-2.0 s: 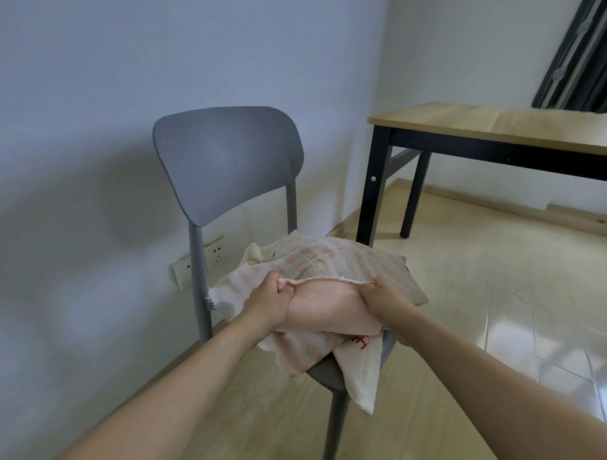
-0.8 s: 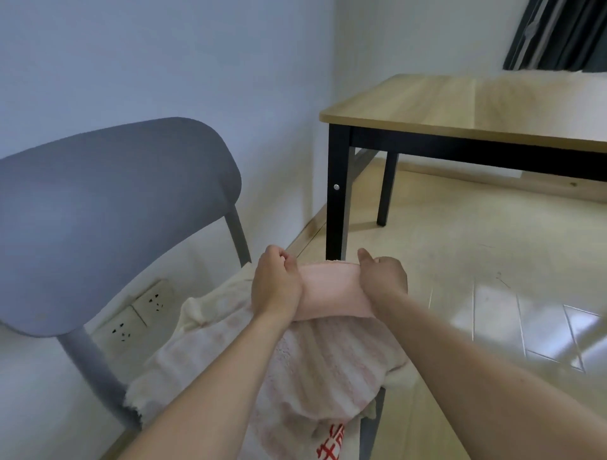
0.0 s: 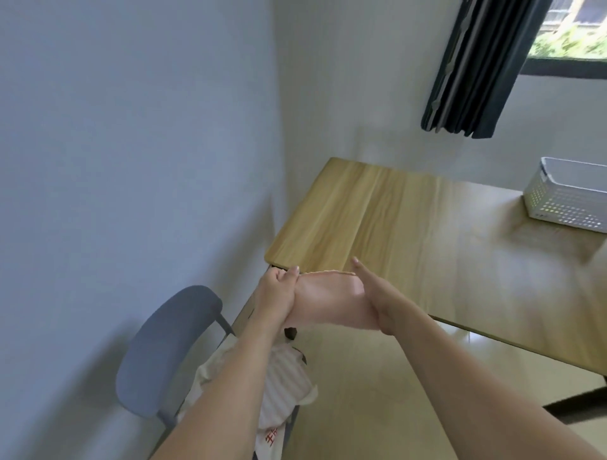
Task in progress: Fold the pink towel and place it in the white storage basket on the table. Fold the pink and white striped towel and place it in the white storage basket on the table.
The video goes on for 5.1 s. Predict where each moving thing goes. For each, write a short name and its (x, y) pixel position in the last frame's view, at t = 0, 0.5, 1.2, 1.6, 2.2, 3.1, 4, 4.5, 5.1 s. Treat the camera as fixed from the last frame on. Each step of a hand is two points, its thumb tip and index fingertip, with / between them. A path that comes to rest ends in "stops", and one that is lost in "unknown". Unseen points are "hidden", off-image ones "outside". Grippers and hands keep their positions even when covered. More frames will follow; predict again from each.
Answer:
plain pink towel: (330, 300) (483, 275) outside outside outside (580, 207) outside outside hidden
left hand: (295, 265)/(283, 284) (445, 239)/(441, 260) outside outside outside (566, 205)/(560, 211) outside outside outside/(604, 218)
right hand: (349, 254)/(346, 280) (495, 238)/(485, 260) outside outside outside (569, 191)/(560, 191) outside outside outside

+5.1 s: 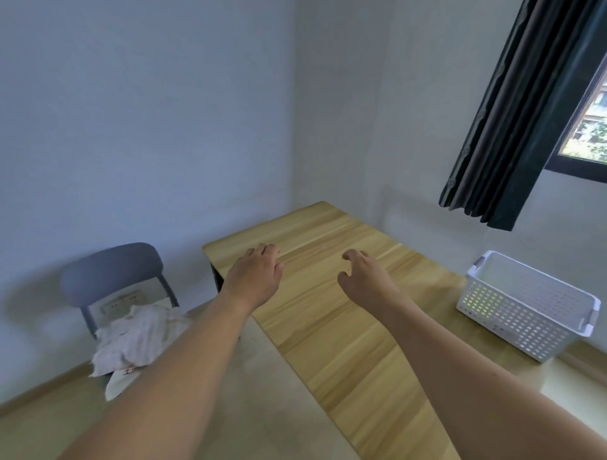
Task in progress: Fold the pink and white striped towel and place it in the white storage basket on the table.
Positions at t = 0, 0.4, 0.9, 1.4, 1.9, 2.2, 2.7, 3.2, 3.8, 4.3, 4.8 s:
pink and white striped towel: (138, 339) (138, 339) (138, 339) (138, 339) (138, 339) (150, 338) (131, 338) (58, 356) (33, 387) (63, 379) (64, 379)
left hand: (281, 259)/(278, 245) (149, 253)/(155, 243) (81, 248)/(87, 244) (57, 239)/(62, 241) (129, 282)/(130, 287) (151, 305)/(146, 310) (136, 304)/(131, 309) (77, 324)/(66, 327) (68, 346)/(65, 348) (89, 338)/(83, 344) (87, 337)/(84, 347)
right hand: (342, 270)/(344, 253) (201, 266)/(212, 249) (127, 252)/(139, 242) (109, 238)/(122, 233) (159, 285)/(168, 282) (176, 305)/(183, 313) (168, 299)/(167, 303) (134, 306)/(127, 309) (106, 334)/(107, 335) (109, 364)/(105, 350) (108, 359)/(112, 348)

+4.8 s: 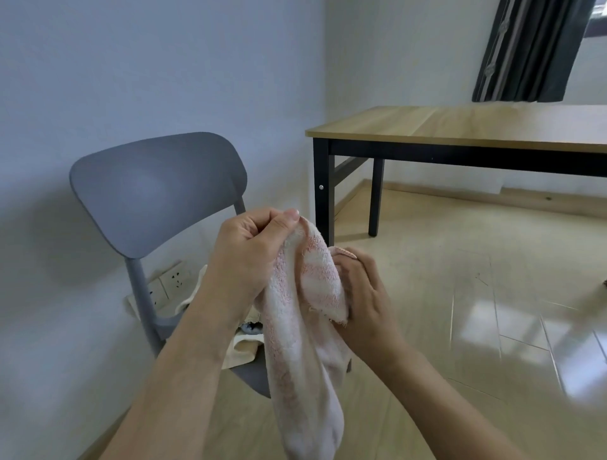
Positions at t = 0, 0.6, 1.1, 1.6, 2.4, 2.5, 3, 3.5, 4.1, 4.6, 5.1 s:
pink and white striped towel: (305, 332) (338, 355) (347, 344) (302, 327) (251, 203) (290, 277) (273, 324) (272, 295) (263, 293) (277, 285) (271, 326)
left hand: (295, 208)/(293, 243) (316, 266)/(299, 291) (293, 233)/(279, 242) (210, 194)/(218, 205) (176, 178)/(185, 177) (223, 293)/(217, 288) (246, 316)/(231, 324) (237, 263)/(239, 270) (244, 250)/(237, 257) (251, 240)/(237, 246) (228, 324)/(229, 318)
right hand: (316, 292)/(325, 255) (384, 226)/(372, 230) (421, 212)/(422, 210) (380, 170)/(359, 170) (345, 157)/(331, 164) (350, 247)/(344, 254) (338, 297)/(328, 300) (311, 254)/(309, 260) (296, 257)/(294, 260) (317, 228)/(306, 228) (279, 275)/(283, 244)

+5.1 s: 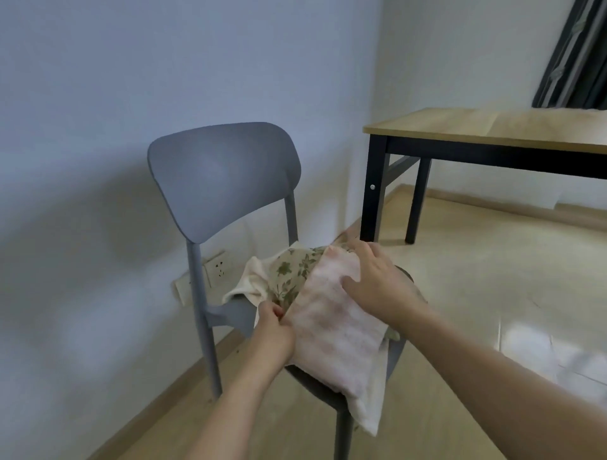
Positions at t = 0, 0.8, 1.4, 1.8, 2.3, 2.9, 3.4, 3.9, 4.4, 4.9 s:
pink and white striped towel: (334, 327) (361, 312) (376, 336) (379, 342) (381, 325) (361, 314) (358, 314) (363, 309) (403, 299) (391, 262)
left hand: (286, 320)/(286, 313) (307, 345)/(328, 305) (343, 409)/(353, 369) (343, 373)/(347, 376) (343, 300)/(345, 312) (321, 277)/(323, 301) (331, 275)/(315, 289) (310, 271)/(315, 270) (361, 241)/(364, 259) (359, 222)/(364, 237)
right hand: (343, 273)/(347, 242) (397, 344)/(387, 335) (437, 371)/(426, 378) (423, 395)/(429, 396) (420, 305)/(413, 314) (405, 293)/(394, 300) (387, 285)/(382, 293) (409, 275)/(390, 272) (448, 236)/(435, 254) (420, 229)/(418, 245)

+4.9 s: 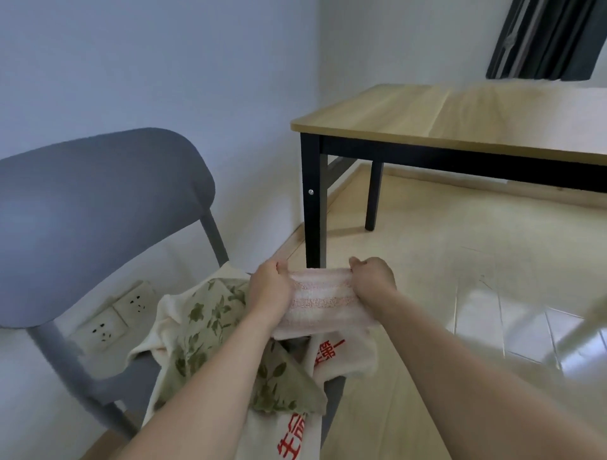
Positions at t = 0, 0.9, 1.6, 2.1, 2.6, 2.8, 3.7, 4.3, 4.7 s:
pink and white striped towel: (322, 302) outside hidden hidden outside outside outside outside outside
left hand: (280, 256)/(288, 274) outside outside outside outside outside outside outside outside
right hand: (355, 257)/(355, 273) outside outside outside outside outside outside outside outside

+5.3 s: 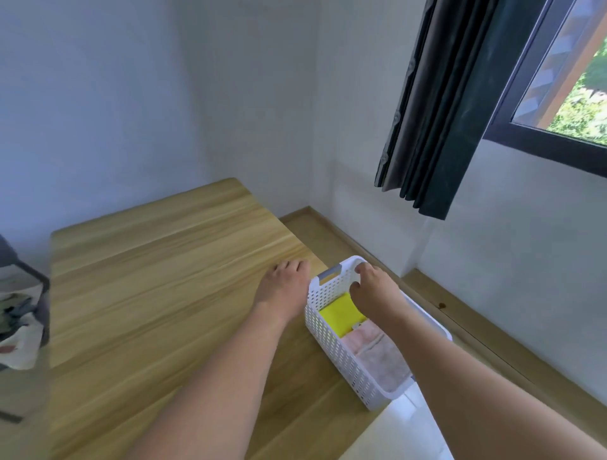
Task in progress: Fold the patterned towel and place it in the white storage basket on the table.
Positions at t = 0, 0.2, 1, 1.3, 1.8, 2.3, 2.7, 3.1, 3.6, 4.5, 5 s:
green leaf-patterned towel: (11, 311) (11, 311) (11, 311) (11, 311) (11, 311) (11, 311) (11, 311) (11, 311) (11, 311) outside outside
left hand: (306, 275)/(305, 268) (238, 278)/(241, 258) outside/(4, 266) outside outside outside outside outside outside (14, 301)/(19, 303) outside
right hand: (360, 284)/(359, 274) (296, 294)/(300, 277) (54, 331)/(85, 300) outside outside outside outside outside outside outside outside

